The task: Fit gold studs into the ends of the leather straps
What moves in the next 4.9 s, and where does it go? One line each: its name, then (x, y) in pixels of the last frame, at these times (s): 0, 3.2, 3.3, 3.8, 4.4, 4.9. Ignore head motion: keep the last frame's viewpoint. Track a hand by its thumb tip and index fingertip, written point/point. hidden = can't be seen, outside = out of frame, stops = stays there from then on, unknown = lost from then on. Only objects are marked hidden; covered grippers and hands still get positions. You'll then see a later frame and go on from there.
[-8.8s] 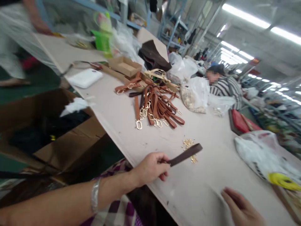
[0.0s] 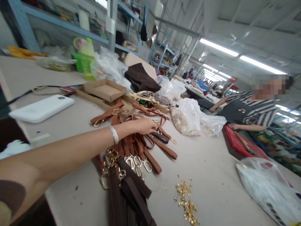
dark brown leather strap with clasp: (159, 136) (145, 196) stops
dark brown leather strap with clasp: hidden (129, 123) (128, 145) outside (164, 224) (182, 218)
left hand: (154, 130)/(155, 130) (129, 112)/(147, 129) (130, 134)/(152, 152) outside outside outside

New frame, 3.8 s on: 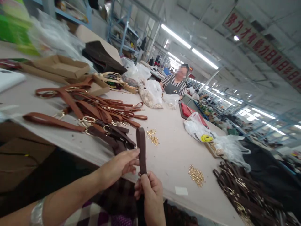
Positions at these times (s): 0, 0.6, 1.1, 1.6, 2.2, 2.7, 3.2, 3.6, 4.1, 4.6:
dark brown leather strap with clasp: (142, 153) (134, 131) (144, 130) (153, 138) (158, 147) (165, 159) (161, 154) (159, 153) (163, 159) (164, 155)
small gold stud: hidden hidden hidden (146, 149) (147, 160) (153, 169) (154, 162) hidden hidden hidden
left hand: (141, 150)/(146, 156) (134, 144)/(134, 146) (142, 140)/(142, 140) (145, 147)/(147, 145) (147, 162)/(148, 156) (147, 173)/(153, 164) (157, 163)/(151, 161) (150, 158)/(150, 160) (153, 165)/(152, 167) (148, 159)/(149, 160)
right hand: (144, 172)/(138, 181) (156, 157)/(154, 151) (155, 146)/(153, 144) (147, 148)/(146, 149) (150, 159)/(150, 158) (156, 169)/(158, 168) (185, 169)/(185, 164) (192, 170)/(187, 165) (190, 168)/(187, 164) (158, 167)/(162, 166)

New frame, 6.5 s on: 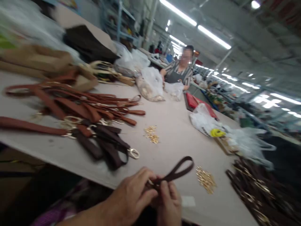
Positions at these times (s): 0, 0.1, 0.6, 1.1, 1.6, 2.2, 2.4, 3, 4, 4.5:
dark brown leather strap with clasp: (173, 174) (188, 170) hidden hidden hidden hidden hidden hidden hidden hidden
dark brown leather strap with clasp: (88, 145) (88, 145) (87, 147) (77, 137) (114, 139) (129, 137) (134, 135) (145, 156) (154, 156) (154, 157)
small gold stud: hidden hidden hidden hidden hidden hidden hidden (146, 173) (135, 175) (141, 174)
left hand: (149, 191)/(154, 186) (140, 184)/(146, 178) (75, 148)/(89, 143) (71, 136)/(80, 132) (105, 132)/(111, 128) (119, 132)/(127, 130) (128, 153)/(137, 146) (127, 160)/(137, 150) (132, 178)/(138, 169) (142, 177)/(145, 171)
right hand: (161, 181)/(156, 180) (177, 178)/(175, 177) (221, 168)/(223, 163) (148, 148)/(149, 142) (147, 145)/(146, 142) (129, 172)/(127, 173) (133, 170)/(133, 170) (145, 177)/(145, 177) (137, 178)/(139, 178) (172, 168)/(172, 166)

